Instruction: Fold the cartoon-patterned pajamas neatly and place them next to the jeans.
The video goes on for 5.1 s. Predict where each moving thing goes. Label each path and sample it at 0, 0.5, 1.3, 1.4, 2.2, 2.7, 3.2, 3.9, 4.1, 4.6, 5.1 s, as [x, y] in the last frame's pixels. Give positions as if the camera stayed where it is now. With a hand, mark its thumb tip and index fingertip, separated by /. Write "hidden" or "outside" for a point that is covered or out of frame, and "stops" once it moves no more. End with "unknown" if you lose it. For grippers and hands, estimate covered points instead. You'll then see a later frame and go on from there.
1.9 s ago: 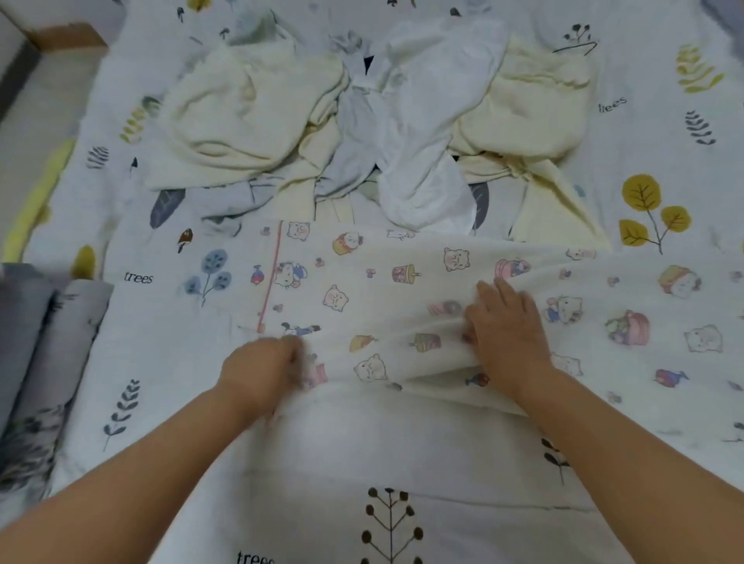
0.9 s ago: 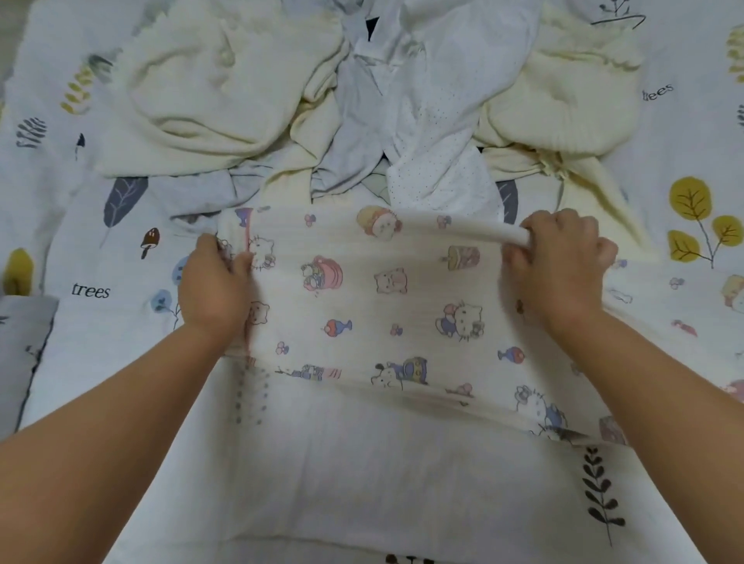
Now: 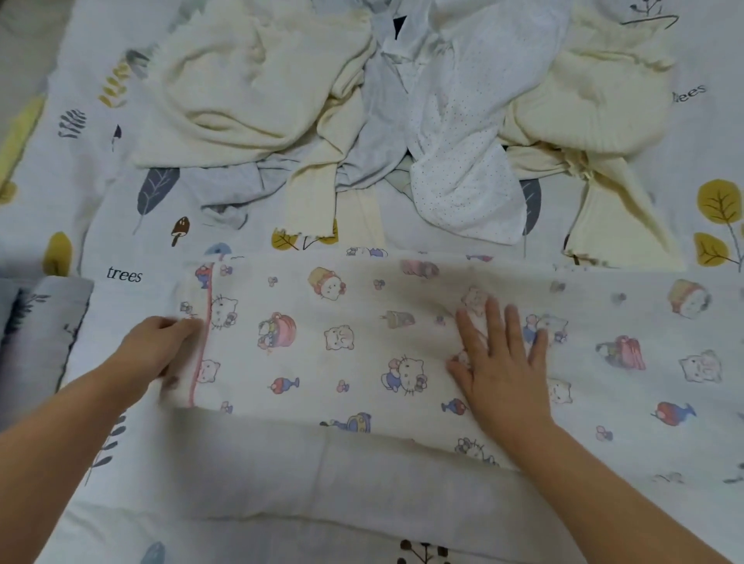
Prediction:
cartoon-patterned pajamas: [453, 355] [569, 370] [644, 370] [638, 367] [665, 375] [664, 379] outside [533, 369] [549, 375] [570, 374] [565, 367]
left hand: [198, 318]/[193, 331] [328, 277]/[324, 253] [403, 311]/[370, 305] [409, 312]/[389, 332] [509, 375]/[461, 309] [628, 411]/[628, 359] [715, 198]/outside [444, 296]/[411, 280] [493, 292]/[478, 250] [627, 204]/[600, 213] [575, 368]/[552, 315]
right hand: [449, 352]/[463, 302] [448, 326]/[447, 291] [569, 375]/[591, 351] [568, 386]/[593, 349] [659, 404]/[668, 365] outside outside [613, 445]/[682, 380] [623, 466]/[726, 409] [664, 523]/[656, 455] [589, 408]/[612, 350]

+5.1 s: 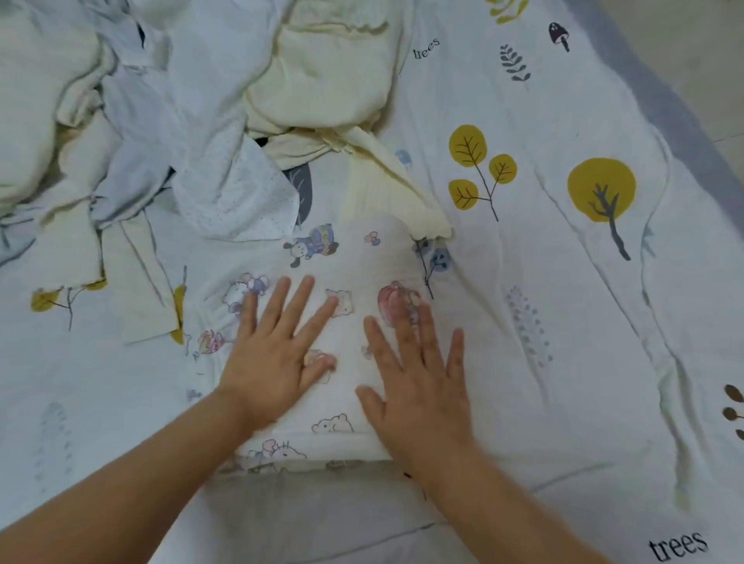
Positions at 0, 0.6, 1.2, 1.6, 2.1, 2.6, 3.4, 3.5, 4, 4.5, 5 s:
cartoon-patterned pajamas: [337, 349] [314, 356] [299, 363] [220, 364] [228, 375] [231, 379] [217, 381] [223, 382] [222, 378] [68, 468] hidden
left hand: [341, 348]/[331, 298] [316, 391]/[303, 317] [322, 307]/[323, 278] [217, 280]/[213, 263] [221, 269]/[220, 248] [261, 211]/[249, 233] [163, 236]/[167, 264] [165, 243]/[170, 269] [193, 365]/[166, 335] outside unknown
right hand: [361, 383]/[375, 318] [373, 407]/[382, 357] [329, 396]/[358, 365] [157, 452]/[172, 404] [230, 459]/[236, 400] [311, 464]/[309, 450] [185, 480]/[172, 510] [191, 487]/[183, 508] [238, 370]/[283, 310] [103, 447]/[160, 349] unknown

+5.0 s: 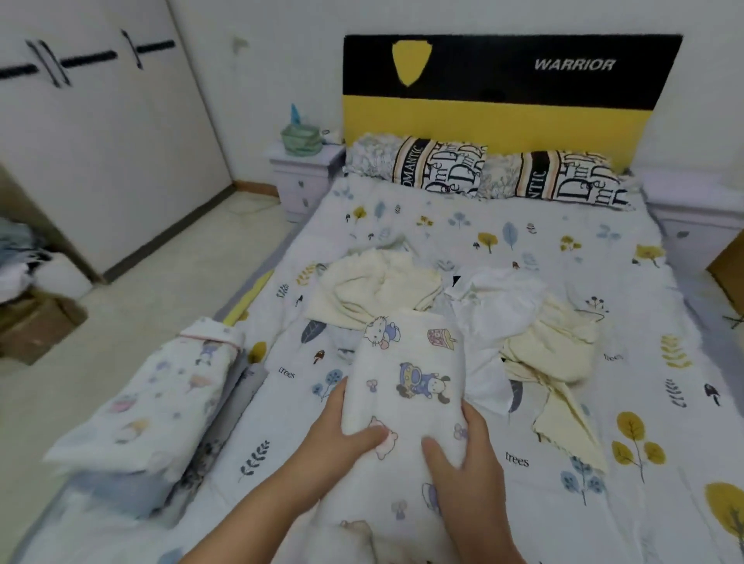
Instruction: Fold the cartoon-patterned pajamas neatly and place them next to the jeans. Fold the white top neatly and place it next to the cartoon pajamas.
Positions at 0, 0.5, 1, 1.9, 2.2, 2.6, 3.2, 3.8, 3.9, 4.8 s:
cartoon-patterned pajamas: [398, 436] [231, 485] [94, 404] [149, 386] [152, 393] [165, 366] stops
left hand: [386, 428]/[371, 377] [206, 467]/[185, 417] [40, 391]/[77, 344] [144, 385]/[153, 352] [147, 392]/[158, 362] [137, 369]/[157, 353] [230, 376]/[255, 357] [446, 396]/[449, 376] [460, 391]/[460, 374] [461, 372]/[460, 360]
right hand: [423, 439]/[450, 394] [262, 464]/[298, 401] [126, 389]/[170, 353] [150, 384]/[178, 353] [150, 389]/[179, 361] [143, 393]/[159, 377] [235, 410]/[254, 385] [520, 446]/[511, 407] [542, 439]/[531, 405] [506, 388]/[504, 367]

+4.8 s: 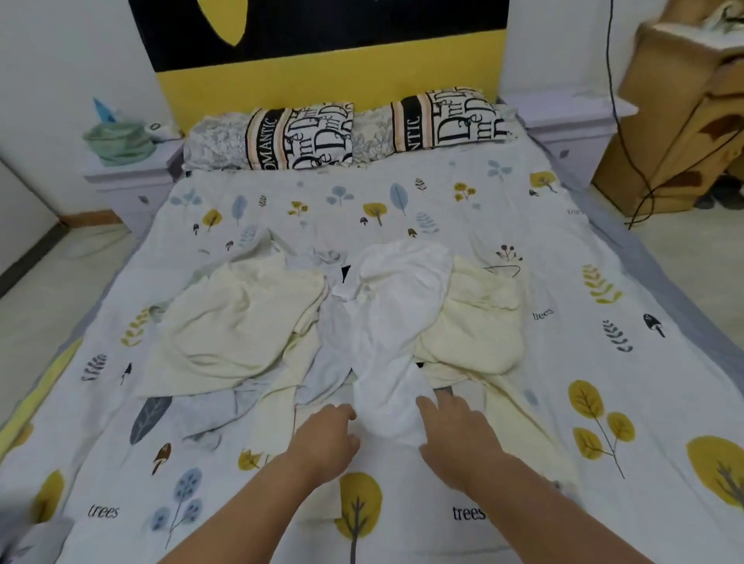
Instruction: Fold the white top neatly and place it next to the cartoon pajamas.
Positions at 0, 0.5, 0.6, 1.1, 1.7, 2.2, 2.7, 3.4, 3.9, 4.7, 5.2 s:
white dotted top: [393, 326] [396, 328] [396, 332] [387, 330] [428, 461] [445, 496] outside outside outside outside outside
left hand: [358, 426]/[356, 402] [366, 409]/[374, 396] [370, 424]/[380, 423] [399, 451]/[409, 455] [326, 521]/[393, 478] unknown
right hand: [424, 432]/[416, 395] [387, 437]/[382, 395] [400, 441]/[388, 411] [376, 444]/[373, 410] [500, 323]/[429, 382] unknown

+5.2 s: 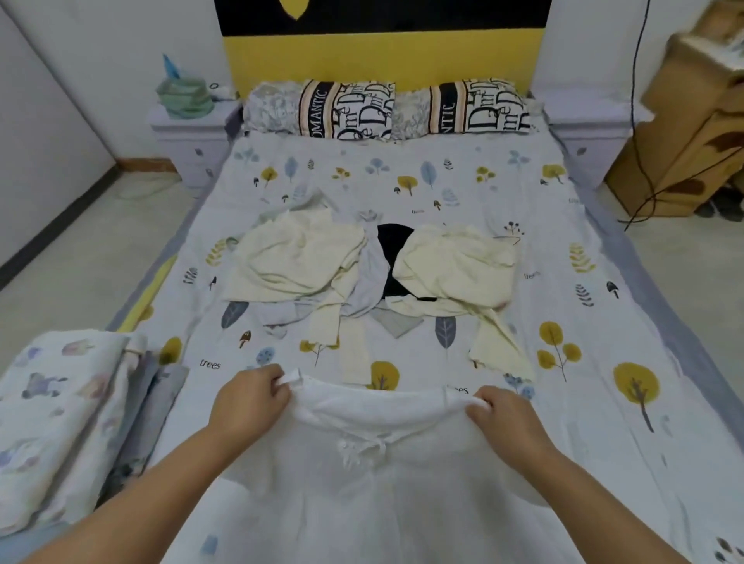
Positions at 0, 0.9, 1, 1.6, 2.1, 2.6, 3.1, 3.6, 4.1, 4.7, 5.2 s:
white dotted top: [378, 500] [376, 442] [378, 440] [382, 442] [389, 464] [394, 471] [394, 471] [384, 442] [377, 434] [386, 437] [385, 428]
left hand: [280, 380]/[276, 389] [308, 367]/[295, 367] [298, 361]/[292, 367] [335, 399]/[324, 375] [298, 495]/[268, 472] outside [334, 490]/[329, 463] [278, 375]/[274, 358] [332, 360]/[333, 374] [332, 371]/[333, 351] [350, 394]/[358, 380]
right hand: [472, 402]/[473, 416] [446, 366]/[461, 353] [456, 360]/[459, 359] [421, 406]/[429, 377] [490, 496]/[501, 489] [530, 529]/[534, 499] [419, 497]/[419, 456] [455, 389]/[459, 376] [419, 387]/[418, 376] [469, 372]/[486, 354] [428, 382]/[430, 371]

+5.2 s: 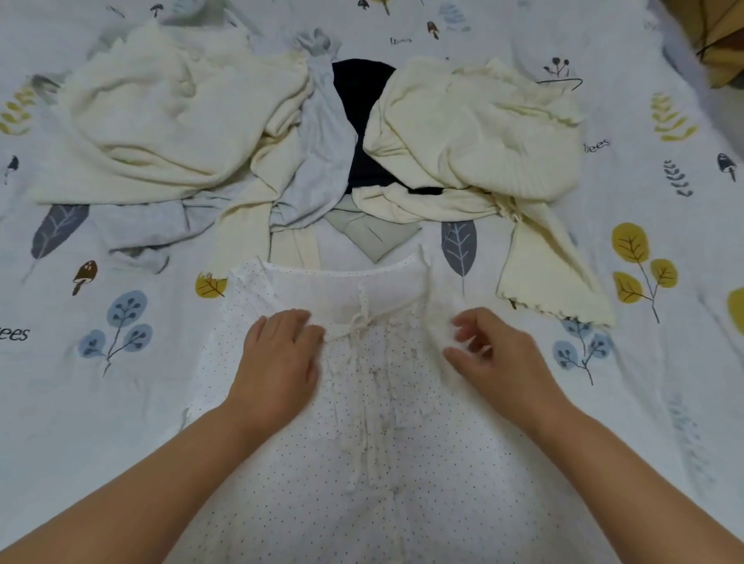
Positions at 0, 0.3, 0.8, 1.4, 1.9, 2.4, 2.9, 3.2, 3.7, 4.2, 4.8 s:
white dotted top: [366, 436] [376, 441] [389, 430] [383, 455] [382, 506] [391, 554] [389, 549] [387, 549] [381, 528] [384, 535] [385, 537]
left hand: [297, 368]/[311, 342] [326, 362]/[337, 342] [416, 285]/[418, 261] [363, 364]/[356, 317] outside/[140, 556] outside outside outside outside outside outside
right hand: [446, 347]/[449, 327] [453, 352]/[447, 331] [492, 348]/[499, 340] [497, 407]/[501, 356] [602, 540]/[587, 494] outside/[480, 543] outside outside outside outside outside

